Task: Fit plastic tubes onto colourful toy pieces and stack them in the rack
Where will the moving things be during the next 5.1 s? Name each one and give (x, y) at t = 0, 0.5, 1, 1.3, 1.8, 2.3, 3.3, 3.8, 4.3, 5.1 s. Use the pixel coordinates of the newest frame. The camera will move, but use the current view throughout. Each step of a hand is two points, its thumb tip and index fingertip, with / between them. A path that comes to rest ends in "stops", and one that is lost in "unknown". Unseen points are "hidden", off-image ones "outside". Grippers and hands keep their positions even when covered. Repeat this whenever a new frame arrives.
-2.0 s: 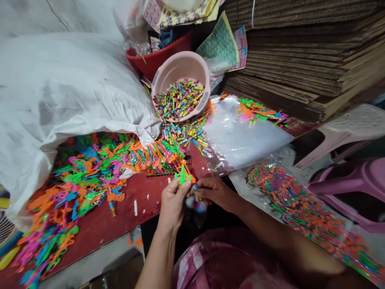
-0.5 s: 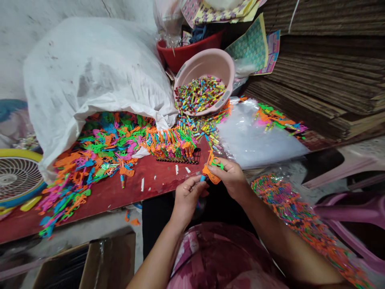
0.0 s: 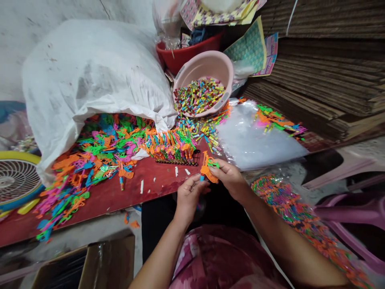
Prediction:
orange and green toy piece with blue tube: (208, 169) (208, 164) (225, 152) (207, 158) (175, 170) (166, 175) (163, 178) (161, 185) (161, 177) (158, 185)
black wire rack of stacked colourful toys: (172, 148) (172, 148) (172, 148) (164, 157) (141, 170) (143, 169) (142, 162) (142, 162) stops
left hand: (206, 181)/(206, 176) (207, 172)/(204, 169) (210, 174)/(210, 164) (192, 185)/(193, 179) (154, 195)/(139, 199) (163, 186)/(128, 181) (146, 185)/(133, 169) (140, 187)/(135, 171) (135, 189)/(127, 167) (134, 190)/(127, 169)
right hand: (209, 168)/(206, 168) (215, 169)/(217, 171) (222, 158)/(220, 161) (211, 162)/(208, 164) (179, 176)/(180, 177) (173, 180)/(172, 182) (159, 182)/(157, 180) (160, 187)/(154, 184) (158, 183)/(156, 180) (158, 187)/(154, 185)

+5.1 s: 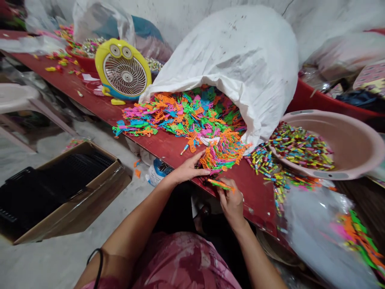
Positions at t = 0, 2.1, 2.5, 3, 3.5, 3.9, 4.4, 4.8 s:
orange and green toy piece with blue tube: (220, 185) (217, 178) (218, 171) (216, 168) (215, 170) (228, 171) (239, 168) (241, 168)
black wire rack of stacked colourful toys: (223, 153) (229, 154) (236, 151) (242, 154) stops
left hand: (212, 174)/(213, 150) (214, 177)/(212, 153) (226, 175)/(228, 169) (227, 172)/(229, 169) (225, 176)/(230, 166) (226, 176)/(230, 167) (228, 173)/(229, 168) (227, 177)/(231, 172)
right hand: (219, 187)/(216, 181) (220, 178)/(218, 181) (219, 177)/(217, 181) (215, 178)/(215, 179) (218, 179)/(216, 179) (235, 181)/(233, 186) (248, 180)/(249, 180) (237, 174)/(235, 172)

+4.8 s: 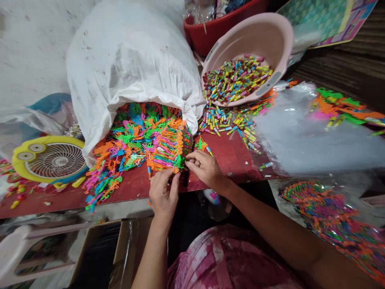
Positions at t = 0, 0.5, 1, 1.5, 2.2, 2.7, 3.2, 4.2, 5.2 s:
black wire rack of stacked colourful toys: (173, 147) (172, 151) (171, 153) (168, 154) (170, 154) (172, 153) (173, 152) stops
left hand: (178, 175)/(176, 169) (170, 184)/(169, 178) (172, 179)/(175, 177) (170, 171)/(159, 167) (175, 171)/(166, 165) (173, 173)/(167, 164) (174, 174)/(168, 166) (180, 177)/(169, 168) (185, 175)/(168, 165)
right hand: (187, 163)/(186, 162) (184, 168)/(180, 168) (182, 173)/(180, 170) (176, 177)/(175, 168) (182, 172)/(183, 168) (183, 168)/(185, 164) (184, 167)/(187, 164) (184, 166)/(187, 163) (189, 170)/(187, 163)

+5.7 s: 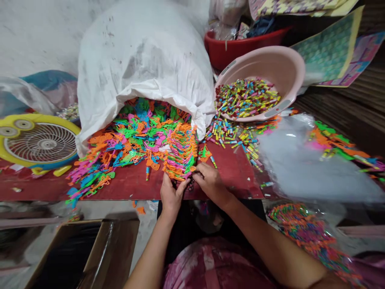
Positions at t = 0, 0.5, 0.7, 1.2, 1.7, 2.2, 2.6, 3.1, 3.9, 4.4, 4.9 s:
orange and green toy piece with blue tube: (205, 154) (205, 154) (205, 154) (205, 154) (205, 154) (210, 158) (219, 164) (216, 180) (212, 172) (218, 180) (204, 182)
black wire rack of stacked colourful toys: (182, 155) (184, 154) (187, 148) (189, 147) (191, 147) (184, 157) (184, 157) (184, 157) (179, 160) (186, 160) (185, 160)
left hand: (187, 178)/(175, 169) (191, 179)/(177, 165) (197, 168)/(193, 159) (197, 166)/(198, 149) (195, 166)/(202, 152) (223, 195)/(225, 189) (229, 183)/(221, 177) (222, 188)/(223, 190) (178, 187)/(166, 179) (183, 186)/(181, 181) (183, 186)/(182, 182)
right hand: (195, 172)/(194, 177) (197, 176)/(196, 174) (194, 175)/(195, 175) (201, 174)/(196, 167) (214, 161)/(212, 160) (223, 164)/(222, 162) (231, 176)/(230, 172) (229, 194)/(228, 195) (204, 182)/(207, 181) (207, 183)/(205, 180) (202, 184)/(200, 183)

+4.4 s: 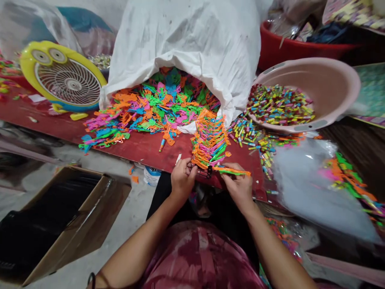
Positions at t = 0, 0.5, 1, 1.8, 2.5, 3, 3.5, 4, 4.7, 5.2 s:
orange and green toy piece with blue tube: (231, 171) (217, 169) (218, 168) (228, 164) (209, 169) (211, 172) hidden hidden (205, 152) (204, 152)
black wire rack of stacked colourful toys: (210, 143) (209, 142) (210, 141) (210, 143) (211, 142) (214, 139) (236, 130) (241, 131) (247, 134) (246, 137)
left hand: (195, 167)/(194, 162) (195, 166)/(195, 162) (195, 166)/(195, 164) (196, 166)/(195, 165) (196, 167)/(196, 165) (194, 166)/(193, 160) (235, 160)/(239, 153) (230, 156)/(237, 150) (222, 160)/(225, 151) (219, 160)/(222, 154)
right hand: (221, 171)/(220, 167) (216, 170)/(214, 168) (216, 168)/(214, 170) (219, 168)/(218, 170) (215, 167)/(212, 169) (219, 169)/(213, 169) (215, 163)/(214, 165) (217, 162)/(212, 163) (210, 162)/(210, 163) (213, 166)/(210, 164)

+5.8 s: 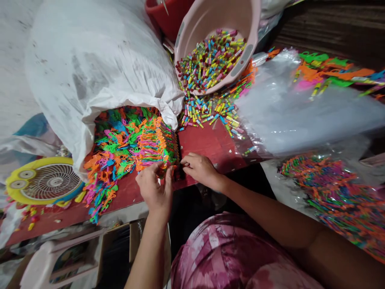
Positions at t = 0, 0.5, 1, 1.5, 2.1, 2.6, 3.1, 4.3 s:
orange and green toy piece with blue tube: (169, 165) (165, 167) (182, 157) (194, 156) (191, 161) (191, 169) (188, 163) (183, 161)
black wire rack of stacked colourful toys: (159, 146) (156, 147) (159, 152) (166, 151) stops
left hand: (171, 168)/(162, 163) (171, 168)/(160, 160) (169, 180)/(158, 175) (172, 176)/(170, 173) (172, 179)/(171, 175) (171, 178)/(170, 175) (170, 179)/(170, 175) (171, 176)/(172, 178)
right hand: (186, 166)/(182, 166) (180, 168)/(179, 168) (183, 164)/(182, 165) (191, 164)/(191, 165) (186, 170)/(191, 170) (184, 174)/(188, 174) (185, 172)/(191, 172) (181, 169)/(185, 168)

